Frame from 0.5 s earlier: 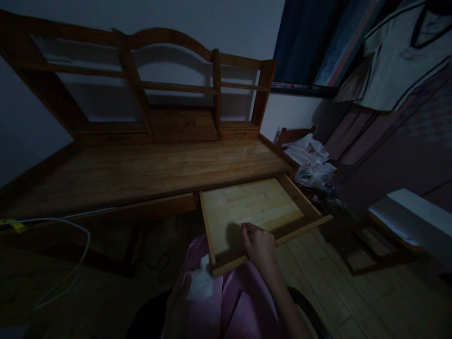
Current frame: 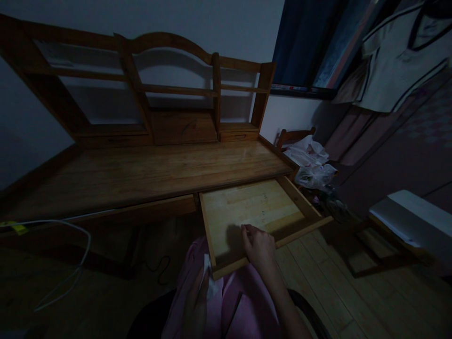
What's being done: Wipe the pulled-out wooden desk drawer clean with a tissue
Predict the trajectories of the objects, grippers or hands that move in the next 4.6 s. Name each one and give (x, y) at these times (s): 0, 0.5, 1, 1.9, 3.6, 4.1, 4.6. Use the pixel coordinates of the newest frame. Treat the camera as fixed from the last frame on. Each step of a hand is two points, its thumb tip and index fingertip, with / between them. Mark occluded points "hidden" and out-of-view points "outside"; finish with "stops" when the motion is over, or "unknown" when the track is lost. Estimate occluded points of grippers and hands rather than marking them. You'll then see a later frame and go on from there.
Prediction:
white tissue: (210, 278) (175, 229) (211, 237) (170, 230) (197, 244) (248, 229) (257, 233)
left hand: (209, 275)/(207, 258) (184, 251)/(177, 232) (211, 256)/(220, 245) (166, 238)/(161, 226) (191, 250)/(190, 242) (228, 248)/(228, 233) (248, 266)/(240, 256)
right hand: (245, 228)/(243, 231) (245, 228)/(243, 232) (246, 228)/(243, 232) (245, 228)/(243, 232) (244, 226)/(241, 217) (250, 225)/(246, 224) (262, 242)/(256, 238)

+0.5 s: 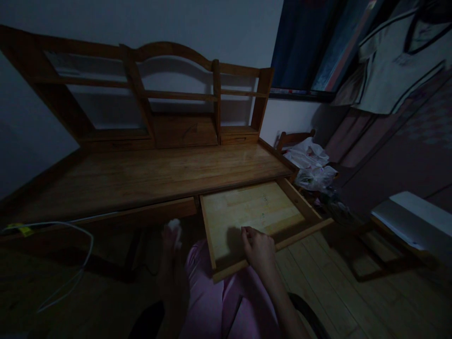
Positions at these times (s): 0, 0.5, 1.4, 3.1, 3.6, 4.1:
white tissue: (175, 231) (210, 239) (170, 232) (196, 246) (247, 230) (257, 235)
left hand: (183, 253)/(177, 234) (211, 258)/(220, 247) (166, 240)/(162, 228) (190, 252)/(190, 244) (227, 249)/(228, 234) (247, 267)/(240, 258)
right hand: (245, 229)/(243, 234) (245, 229)/(243, 234) (244, 229)/(243, 234) (243, 228)/(240, 219) (249, 226)/(245, 225) (262, 244)/(256, 239)

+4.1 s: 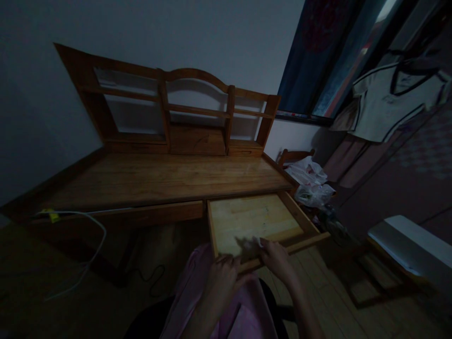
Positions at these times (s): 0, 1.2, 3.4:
white tissue: (259, 242) hidden (297, 237)

